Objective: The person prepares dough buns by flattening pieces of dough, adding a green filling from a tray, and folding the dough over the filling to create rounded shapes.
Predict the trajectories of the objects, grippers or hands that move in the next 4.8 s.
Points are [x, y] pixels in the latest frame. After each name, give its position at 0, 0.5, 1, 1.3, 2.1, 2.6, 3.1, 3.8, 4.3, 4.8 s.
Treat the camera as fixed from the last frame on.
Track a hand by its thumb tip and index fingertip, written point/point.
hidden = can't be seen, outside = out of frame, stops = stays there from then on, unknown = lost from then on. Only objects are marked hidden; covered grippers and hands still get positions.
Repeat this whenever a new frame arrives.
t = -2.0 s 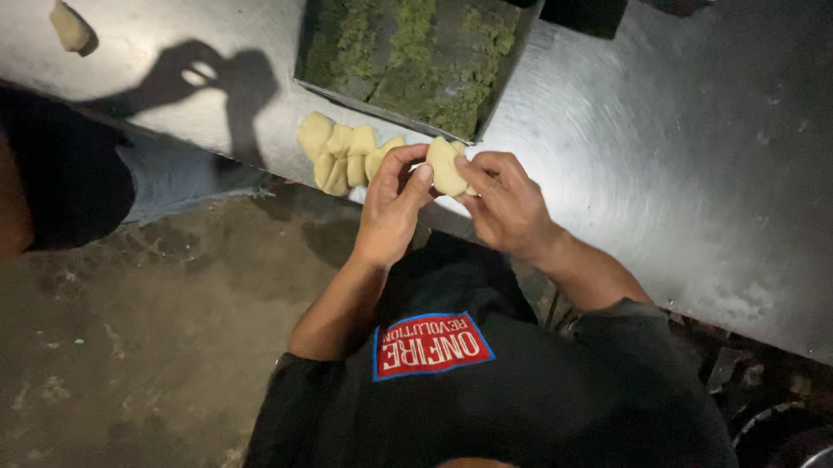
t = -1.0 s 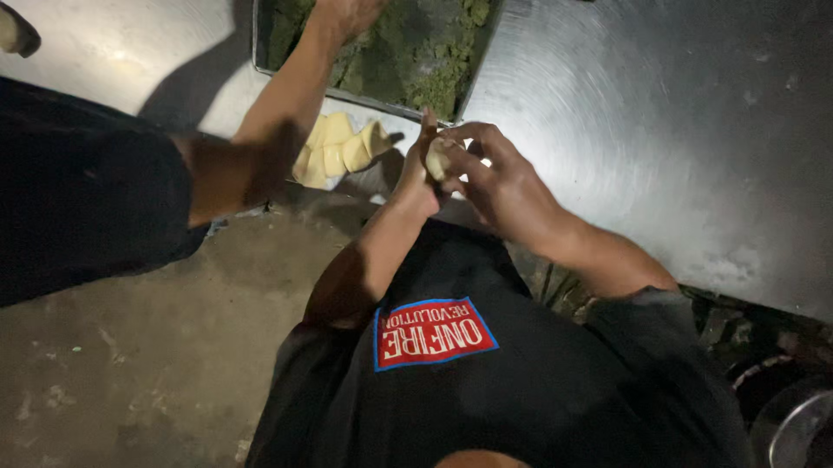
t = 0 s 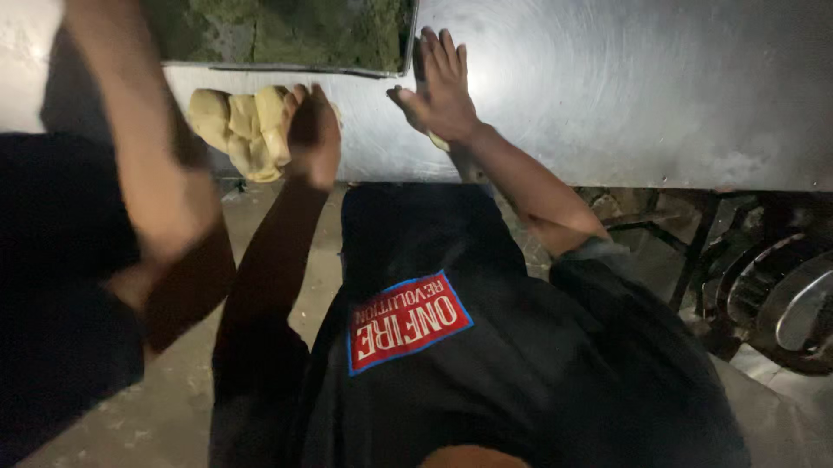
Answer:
pale dough piece: [440, 138] [402, 126] hidden hidden hidden hidden hidden hidden hidden hidden
pale dough piece: [325, 117] [357, 209] [259, 306] [116, 449] [274, 258] [212, 266] [222, 224] [235, 194] [230, 408] [198, 379]
left hand: [327, 100]/[317, 93] [360, 224]/[345, 206] [306, 225]/[318, 214] [281, 150]/[299, 168] [302, 230]/[286, 220] [273, 232]/[273, 207] [303, 103]/[322, 73] [313, 112]/[311, 90] [358, 160]/[358, 136] [380, 183]/[339, 133]
right hand: [396, 91]/[422, 31] [418, 134]/[397, 107] [332, 133]/[310, 90] [324, 159]/[336, 171] [399, 83]/[369, 67] [381, 59]/[378, 51] [351, 115]/[346, 102] [346, 125]/[346, 113] [387, 184]/[381, 157] [373, 163]/[377, 150]

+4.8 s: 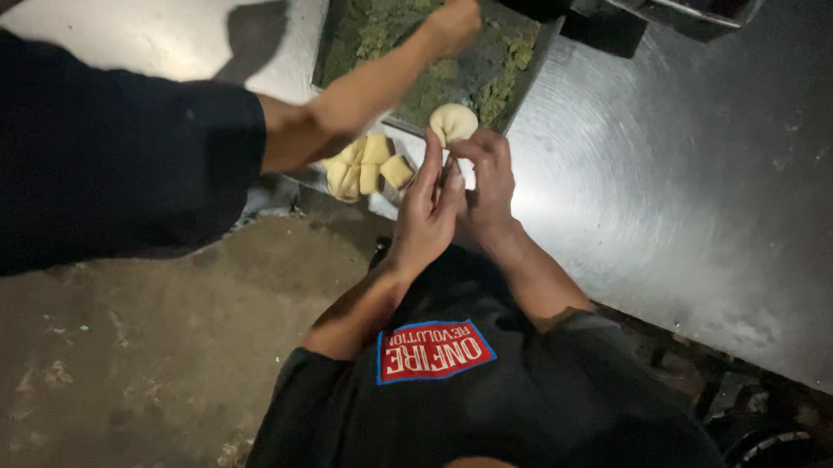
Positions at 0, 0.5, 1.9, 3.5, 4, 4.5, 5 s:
pale dough piece: [453, 125] [464, 180] [527, 158] hidden hidden hidden hidden
pale dough piece: [397, 172] [397, 172] [397, 172] [376, 196] [402, 167] [372, 165] [369, 165]
left hand: [456, 178]/[435, 132] [442, 173]/[447, 159] [442, 153]/[443, 146] [370, 222]/[364, 216] [365, 131]/[387, 136] [371, 183]/[365, 164] [364, 196]/[365, 199]
right hand: [452, 164]/[463, 150] [462, 211]/[469, 183] [528, 168]/[527, 164] [411, 36]/[409, 4] [400, 128]/[422, 149] [455, 124]/[438, 94] [451, 74]/[439, 63]

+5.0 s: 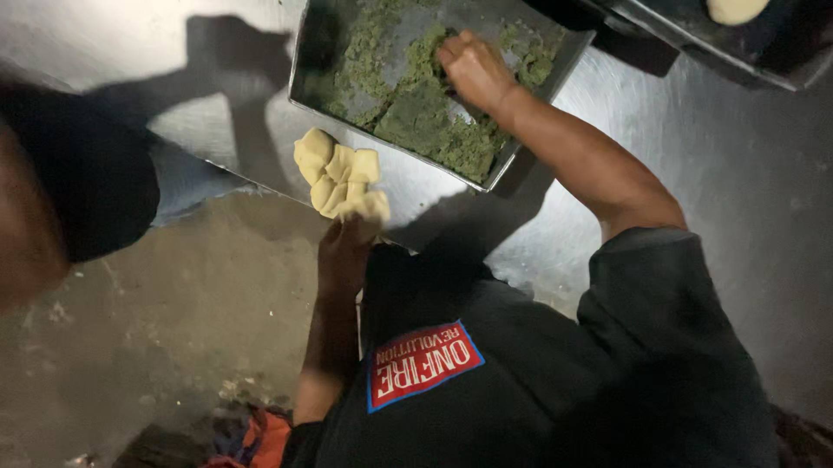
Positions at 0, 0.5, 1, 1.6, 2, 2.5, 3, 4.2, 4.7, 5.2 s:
pale dough piece: [366, 208] [442, 126] [445, 145] [477, 229] [398, 200] [478, 288] [510, 250] [526, 184] [498, 222] hidden
pale dough piece: hidden [363, 225] [363, 225] [363, 225] [363, 225] [363, 225] [363, 225] [382, 154] [346, 209] [424, 244]
left hand: [365, 221]/[367, 222] [428, 124]/[436, 107] [435, 159]/[430, 137] [474, 226]/[480, 192] [430, 240]/[419, 203] [451, 273]/[459, 250] [473, 185]/[502, 206] [372, 166]/[371, 146] [369, 199]/[370, 173] [450, 254]/[442, 230]
right hand: [460, 64]/[445, 51] [461, 131]/[486, 74] [477, 134]/[474, 131] [454, 270]/[467, 243] [395, 244]/[402, 216] [489, 309]/[484, 278] [513, 282]/[541, 257] [496, 135]/[540, 98] [505, 222]/[502, 206] [618, 40]/outside

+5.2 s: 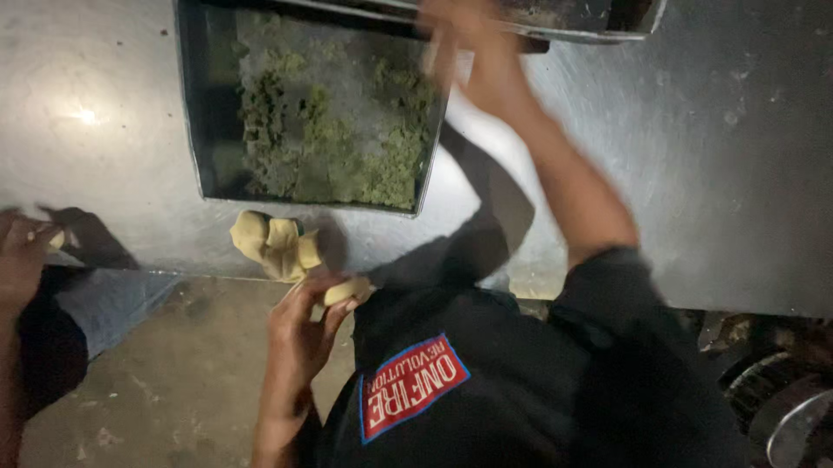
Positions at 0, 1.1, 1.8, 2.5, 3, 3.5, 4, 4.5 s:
pale dough piece: [346, 291] [326, 210] [306, 224] [355, 183] [366, 184] [379, 201] [355, 197] [418, 346]
left hand: [355, 298]/[336, 278] [299, 208]/[310, 192] [315, 237]/[291, 218] [325, 179]/[349, 161] [356, 185]/[359, 161] [356, 192]/[382, 169] [414, 203]/[401, 180] [412, 289]/[423, 259]
right hand: [442, 54]/[428, 8] [372, 166]/[354, 148] [377, 109]/[367, 95] [389, 154]/[382, 141] [403, 154]/[394, 127] [394, 218]/[385, 208] [381, 234]/[384, 209] [445, 299]/[442, 284]

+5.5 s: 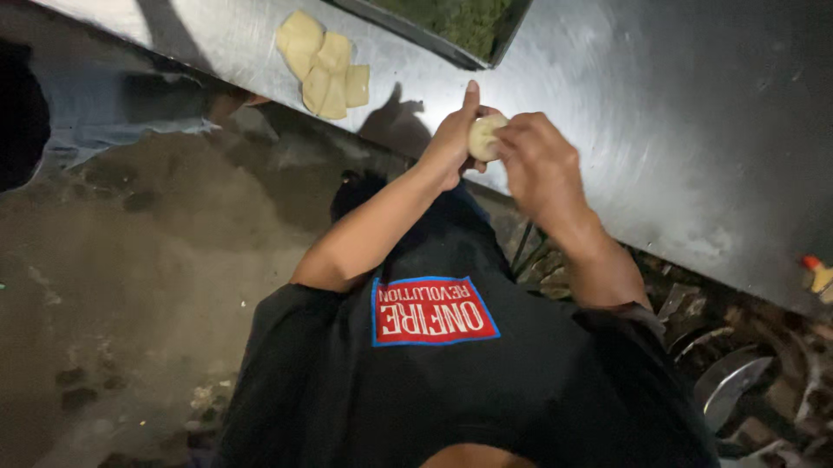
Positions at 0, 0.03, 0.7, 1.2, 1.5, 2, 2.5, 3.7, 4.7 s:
pale dough piece: [488, 137] [494, 137] [496, 128] [449, 180] hidden hidden hidden hidden hidden
pale dough piece: [357, 85] [357, 85] [378, 56] [324, 155] [378, 185] [421, 109] [392, 88] [415, 79] [456, 107]
left hand: [467, 88]/[491, 121] [475, 88]/[494, 121] [380, 99]/[382, 78] [318, 174]/[329, 163] [352, 196]/[353, 178] [374, 85]/[385, 97] [359, 83]/[388, 78] [387, 58]/[418, 47] [450, 107]/[468, 79]
right hand: [498, 147]/[499, 134] [508, 142]/[510, 133] [462, 70]/[508, 30] [456, 174]/[441, 153] unknown

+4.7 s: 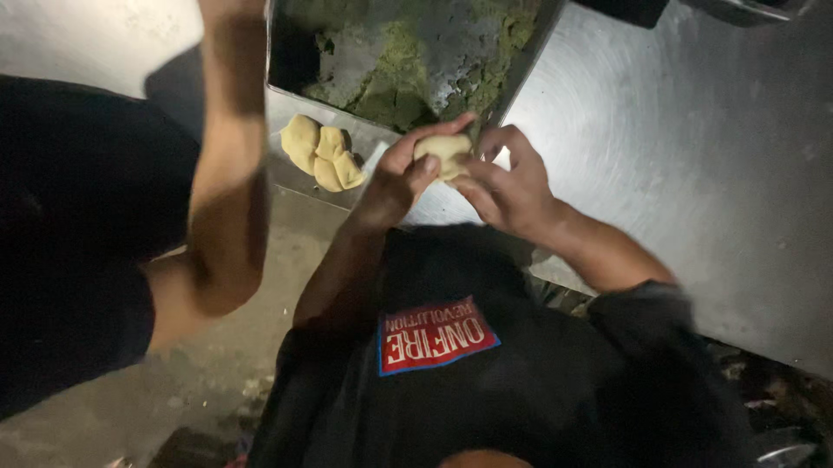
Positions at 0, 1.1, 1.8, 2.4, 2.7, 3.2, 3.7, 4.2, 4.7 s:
pale dough piece: [444, 156] [480, 205] [481, 165] [527, 137] [525, 128] [523, 113] hidden hidden hidden
pale dough piece: [348, 170] [348, 170] [348, 170] [348, 170] [348, 170] [445, 48] [434, 159] [551, 158] [407, 157]
pale dough piece: [327, 175] [327, 175] [327, 175] [327, 175] hidden hidden hidden [406, 123] [367, 111]
left hand: [436, 158]/[455, 127] [456, 178]/[466, 180] [474, 119]/[505, 146] [335, 186]/[339, 177] [312, 163]/[316, 156] [330, 146]/[332, 145] [357, 234]/[355, 224] [411, 141]/[393, 116] [406, 106]/[422, 133]
right hand: [451, 186]/[455, 159] [490, 190]/[500, 176] [503, 196]/[495, 174] [558, 86]/[567, 72] [474, 117]/[515, 73] [540, 116]/[536, 96] unknown

